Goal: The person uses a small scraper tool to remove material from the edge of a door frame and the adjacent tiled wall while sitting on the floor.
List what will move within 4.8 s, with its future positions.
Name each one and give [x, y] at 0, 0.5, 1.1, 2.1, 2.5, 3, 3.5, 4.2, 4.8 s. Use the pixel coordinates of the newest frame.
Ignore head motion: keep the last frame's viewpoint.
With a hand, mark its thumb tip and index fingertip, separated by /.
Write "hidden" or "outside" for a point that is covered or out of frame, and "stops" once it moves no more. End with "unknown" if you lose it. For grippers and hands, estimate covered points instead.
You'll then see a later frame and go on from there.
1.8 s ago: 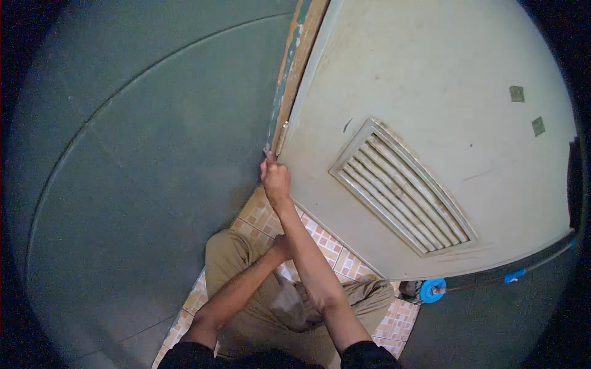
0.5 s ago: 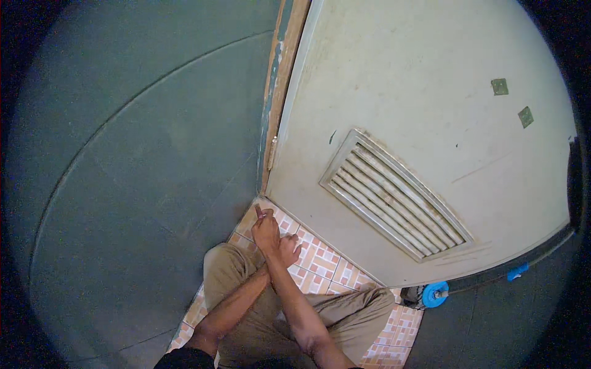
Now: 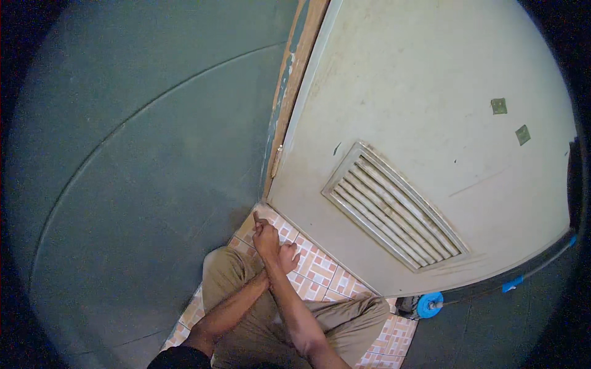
small scraper tool: [257, 218] [255, 221] [255, 221] [264, 179] [267, 175] [264, 201] [261, 183] [266, 189] [263, 190]
left hand: [298, 255]/[293, 250] [296, 258]/[291, 252] [297, 256]/[293, 252] [299, 261]/[299, 260] [298, 262]/[299, 261] [294, 258]/[296, 256] [294, 263]/[296, 261] stops
right hand: [259, 226]/[260, 221] [259, 226]/[259, 224] [260, 226]/[259, 224] [261, 182]/[263, 182] [264, 180]/[267, 181] [264, 198]/[267, 202] [262, 188]/[262, 189] [268, 193]/[264, 185] [267, 190]/[263, 184]

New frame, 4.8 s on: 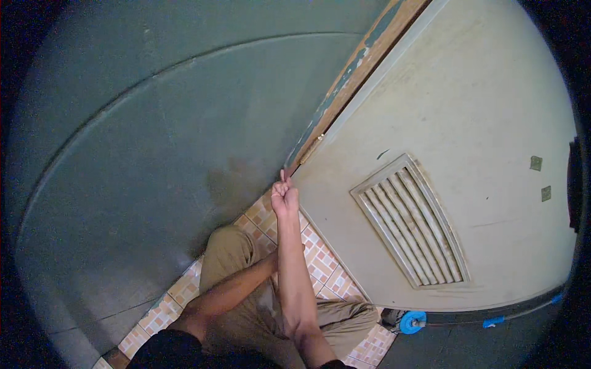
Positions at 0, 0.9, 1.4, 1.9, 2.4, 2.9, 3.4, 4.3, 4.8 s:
small scraper tool: [286, 174] [286, 169] [287, 175] [288, 183] [288, 193] [281, 189] [292, 170] stops
left hand: [301, 257]/[301, 256] [302, 259]/[302, 258] [304, 258]/[303, 256] [303, 255]/[302, 253] [303, 245]/[300, 242] [303, 238]/[299, 235] [304, 234]/[299, 230] stops
right hand: [291, 175]/[287, 168] [293, 169]/[289, 161] [289, 174]/[288, 167] [292, 188]/[288, 180] [294, 200]/[292, 199] [290, 196]/[287, 193] [286, 178]/[291, 171] [285, 177]/[284, 174] [289, 180]/[289, 178]

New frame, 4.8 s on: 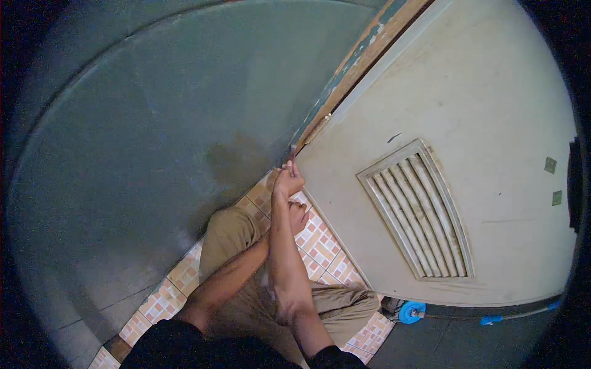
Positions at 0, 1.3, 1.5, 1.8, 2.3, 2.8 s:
small scraper tool: [293, 154] [285, 157] [281, 160] [292, 151] [291, 156] [283, 148]
left hand: [307, 214]/[301, 211] [307, 209]/[302, 210] [286, 182]/[286, 188] [280, 162]/[281, 171] [281, 165]/[281, 173] [276, 163]/[275, 163]
right hand: [292, 161]/[293, 159] [289, 162]/[284, 164] [283, 159]/[280, 161] [295, 159]/[295, 160] [296, 163]/[295, 165] [297, 161]/[289, 156]

